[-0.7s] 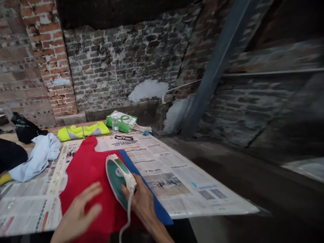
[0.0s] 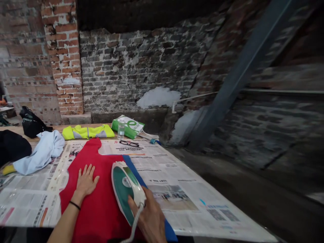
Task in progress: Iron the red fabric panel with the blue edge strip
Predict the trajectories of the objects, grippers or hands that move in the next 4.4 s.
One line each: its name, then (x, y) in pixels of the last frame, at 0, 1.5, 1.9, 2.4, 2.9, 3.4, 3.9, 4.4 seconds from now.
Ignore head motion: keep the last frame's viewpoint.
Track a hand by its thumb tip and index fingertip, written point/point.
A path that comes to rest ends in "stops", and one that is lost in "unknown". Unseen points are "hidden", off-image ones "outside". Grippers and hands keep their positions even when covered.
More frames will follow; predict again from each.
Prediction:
white and teal steam iron: (128, 192) hidden (125, 189) (119, 171) (122, 163) (119, 190) (113, 179) (90, 177)
left hand: (97, 176)/(95, 166) (80, 182)/(78, 173) (81, 182)/(78, 173) (82, 184)/(79, 174) (83, 185)/(80, 175) (83, 185)/(80, 175) (83, 184)/(80, 175) (78, 179)/(74, 171)

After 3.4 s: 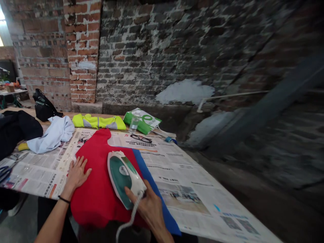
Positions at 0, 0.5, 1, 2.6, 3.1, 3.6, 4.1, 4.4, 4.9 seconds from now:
white and teal steam iron: (126, 179) (120, 168) (98, 163) (112, 186) (109, 181) (121, 184) (124, 186) (138, 186) (125, 158)
left hand: (89, 169)/(87, 160) (89, 168)/(87, 160) (85, 163)/(81, 156) (70, 182)/(70, 173) (71, 183)/(72, 176) (71, 181)/(69, 173) (88, 178)/(88, 170) unknown
right hand: (127, 186)/(133, 184) (122, 176)/(127, 175) (96, 167)/(100, 164) (123, 180)/(124, 179) (118, 175)/(121, 176) (136, 180)/(141, 180) (131, 198)/(141, 189) (138, 192)/(152, 189) (124, 162)/(131, 159)

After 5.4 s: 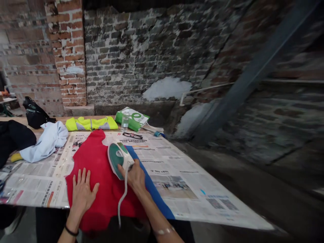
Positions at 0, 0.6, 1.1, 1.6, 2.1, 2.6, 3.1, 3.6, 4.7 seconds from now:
white and teal steam iron: (120, 160) (128, 187) (111, 157) (134, 162) (134, 193) (87, 158) (134, 195) hidden (129, 185)
left hand: (95, 184)/(89, 172) (95, 184)/(90, 172) (93, 182)/(88, 171) (94, 182)/(88, 171) (94, 181)/(88, 170) (71, 175)/(66, 167) (70, 177)/(67, 169) (57, 182)/(53, 172) (91, 183)/(86, 173)
right hand: (120, 165)/(128, 163) (130, 195)/(138, 188) (113, 165)/(119, 160) (134, 168)/(143, 164) (137, 202)/(145, 192) (88, 165)/(93, 160) (147, 199)/(148, 188) unknown

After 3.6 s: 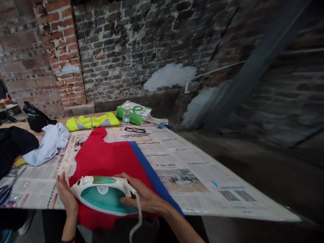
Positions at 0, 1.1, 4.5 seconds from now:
left hand: (61, 184)/(56, 174) (95, 183)/(89, 173) (124, 198)/(124, 184)

